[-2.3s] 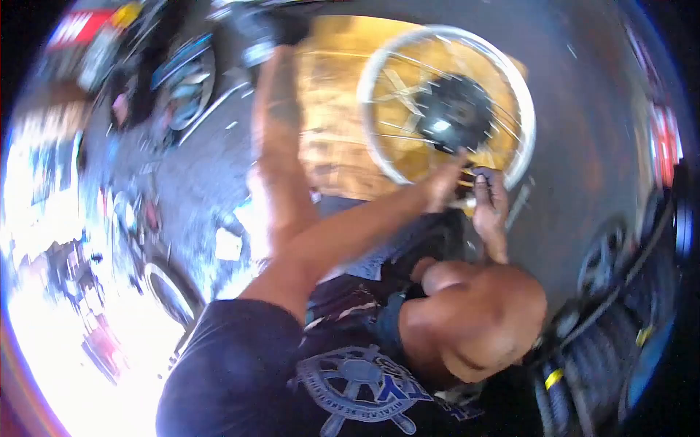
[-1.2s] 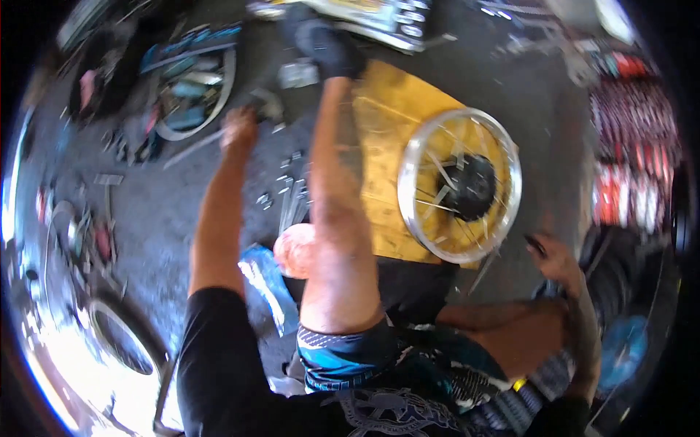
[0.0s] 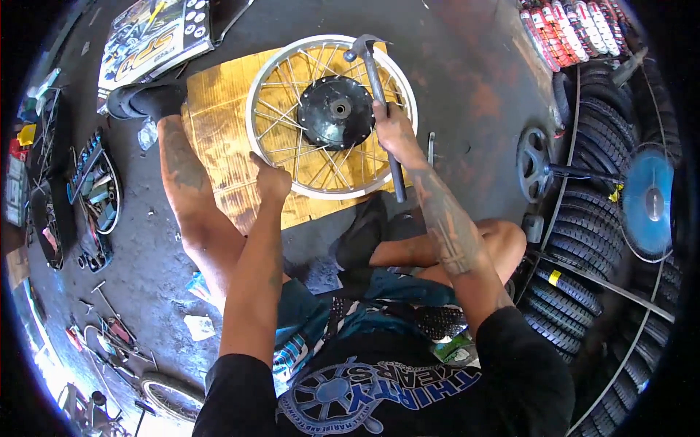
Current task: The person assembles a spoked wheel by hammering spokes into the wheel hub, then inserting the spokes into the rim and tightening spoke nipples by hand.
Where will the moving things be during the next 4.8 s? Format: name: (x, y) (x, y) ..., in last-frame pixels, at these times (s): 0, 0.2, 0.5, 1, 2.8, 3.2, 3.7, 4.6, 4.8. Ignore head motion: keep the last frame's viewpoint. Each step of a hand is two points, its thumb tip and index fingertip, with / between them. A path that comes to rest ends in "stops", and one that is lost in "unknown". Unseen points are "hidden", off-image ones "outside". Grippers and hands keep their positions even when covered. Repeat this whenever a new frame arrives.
claw hammer with metal handle: (380, 101) (378, 103) (384, 99) (441, 95) (446, 129) (411, 147) (457, 139) (393, 157) (409, 154)
left hand: (281, 169)/(247, 155) (279, 171)/(245, 155) (278, 171)/(246, 155) (279, 170)/(246, 153) (292, 177)/(276, 178) (303, 188)/(293, 184) (276, 158)/(257, 161) (269, 157)/(261, 165) (285, 175)/(281, 180)
right hand: (375, 104)/(379, 117) (372, 98)/(379, 116) (378, 83)/(383, 94) (427, 103)/(424, 109) (429, 137)/(418, 144) (411, 140)/(397, 156) (434, 143)/(421, 149) (407, 141)/(399, 155) (409, 149)/(394, 164)

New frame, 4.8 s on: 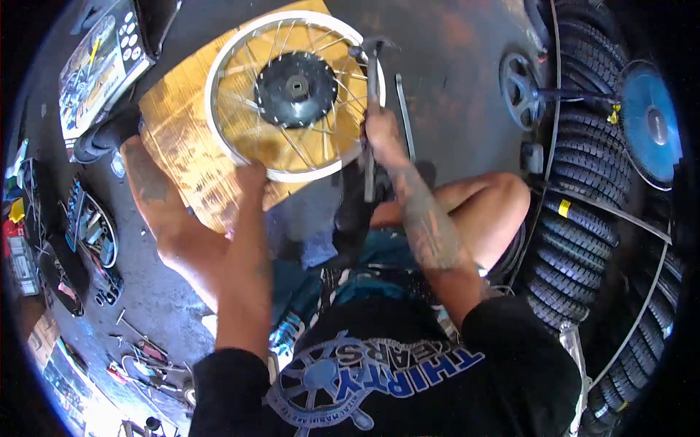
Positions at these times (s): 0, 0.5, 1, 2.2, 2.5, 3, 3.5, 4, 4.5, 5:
claw hammer with metal handle: (373, 105) (378, 89) (372, 110) (376, 102) (363, 114) (363, 121) (378, 116) (450, 117) (512, 125) (446, 140)
left hand: (257, 158)/(255, 164) (265, 163)/(268, 173) (312, 170)/(313, 173) (264, 154)/(267, 165) (264, 161)/(268, 169) (272, 161)/(272, 169) (282, 164)/(277, 167) (176, 242)/(170, 249) (197, 235)/(194, 240) (183, 243)/(181, 249)
right hand: (371, 100)/(360, 118) (376, 93)/(371, 105) (370, 111)/(366, 123) (378, 99)/(375, 115) (370, 101)/(369, 115) (366, 116)/(365, 129) (374, 112)/(362, 121) (425, 149)/(418, 158) (500, 121)/(500, 130) (433, 182)/(437, 189)

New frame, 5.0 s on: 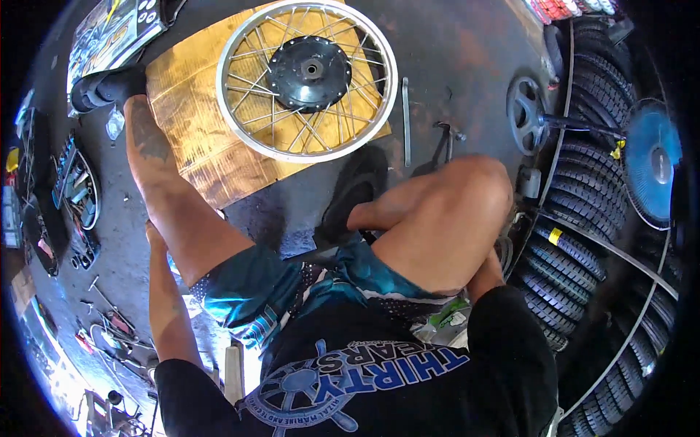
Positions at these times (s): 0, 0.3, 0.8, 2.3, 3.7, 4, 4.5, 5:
claw hammer with metal handle: (450, 151) (450, 151) (450, 151) (397, 65) (390, 79) (387, 76) (412, 53) (446, 67)
left hand: (163, 216)/(161, 222) (161, 224)/(159, 231) (157, 117)/(148, 117) (285, 80)/(284, 72) (281, 79)/(280, 74) (282, 85)/(280, 74) (156, 189)/(153, 193) (175, 214)/(171, 212)
right hand: (424, 190)/(427, 197) (397, 219)/(400, 223) (408, 233)/(406, 226) (326, 83)/(334, 75) (327, 89)/(334, 87) (330, 92)/(343, 87) (360, 62)/(359, 71) (386, 75)/(388, 92)

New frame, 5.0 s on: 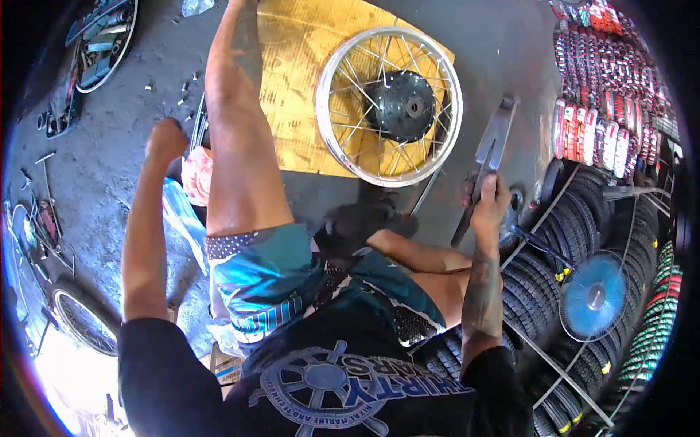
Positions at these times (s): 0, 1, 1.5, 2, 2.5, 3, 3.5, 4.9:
claw hammer with metal handle: (487, 164) (471, 128) (448, 99) (466, 95) (453, 86) (454, 75) (457, 91) (521, 166)
left hand: (185, 138)/(180, 134) (390, 58)/(387, 57) (395, 75)/(403, 69) (394, 80)/(401, 71) (395, 83)/(404, 76) (392, 84)/(398, 74) (404, 79)/(405, 74) (205, 109)/(196, 112)
right hand: (491, 171)/(475, 175) (476, 133)/(468, 128) (456, 116)/(463, 95) (463, 110)/(473, 89) (444, 104)/(446, 81) (456, 92)/(463, 71) (453, 104)/(462, 85) (521, 179)/(524, 157)

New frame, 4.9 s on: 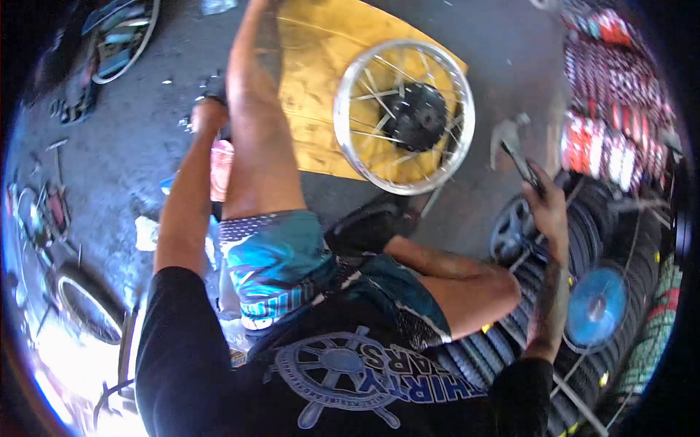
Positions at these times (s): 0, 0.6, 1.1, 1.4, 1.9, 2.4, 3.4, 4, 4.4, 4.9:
claw hammer with metal handle: (527, 175) (487, 193) (454, 217) (434, 178) (447, 182) (425, 162) (425, 167) (443, 180) (426, 167) (431, 168)
left hand: (222, 106)/(214, 109) (376, 114)/(367, 109) (380, 120)/(372, 117) (387, 129)/(387, 122) (389, 137)/(392, 129) (392, 144)/(392, 127) (386, 139)/(387, 126) (395, 136)/(393, 127) (391, 138)/(394, 127) (393, 146)/(396, 130)
right hand: (526, 187)/(530, 165) (481, 204)/(482, 206) (453, 226)/(456, 220) (438, 194)/(441, 186) (433, 174)/(439, 165) (425, 176)/(435, 171) (423, 176)/(433, 171) (441, 188)/(447, 184) (424, 177)/(429, 169) (424, 176)/(431, 171)

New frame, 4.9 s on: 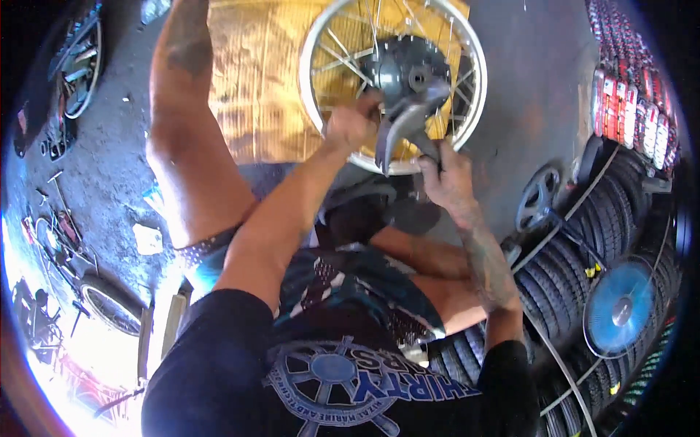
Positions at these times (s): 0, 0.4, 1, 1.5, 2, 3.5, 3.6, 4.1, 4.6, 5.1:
spoked wheel with silver rim and black hub: (399, 80) (399, 80) (402, 78) (376, 70) (362, 63) (395, 72) stops
claw hammer with metal handle: (424, 144) (439, 163) (500, 183) (459, 213) stops
left hand: (380, 118)/(383, 97) (373, 119)/(374, 99) (327, 79)/(320, 57) (316, 16)/(289, 12) (290, 23)/(268, 23) (358, 176)/(356, 169) (361, 175)/(359, 166) (380, 190)/(383, 176) (427, 125)/(438, 120) (449, 84)/(450, 76)
right hand: (417, 155)/(426, 148) (424, 152)/(435, 135) (488, 184)/(492, 188) (386, 187)/(397, 182) (370, 172)/(374, 167) (372, 175)/(373, 167) (373, 172)/(374, 163) (395, 182)/(396, 175) (462, 99)/(451, 97) (467, 96)/(458, 100)

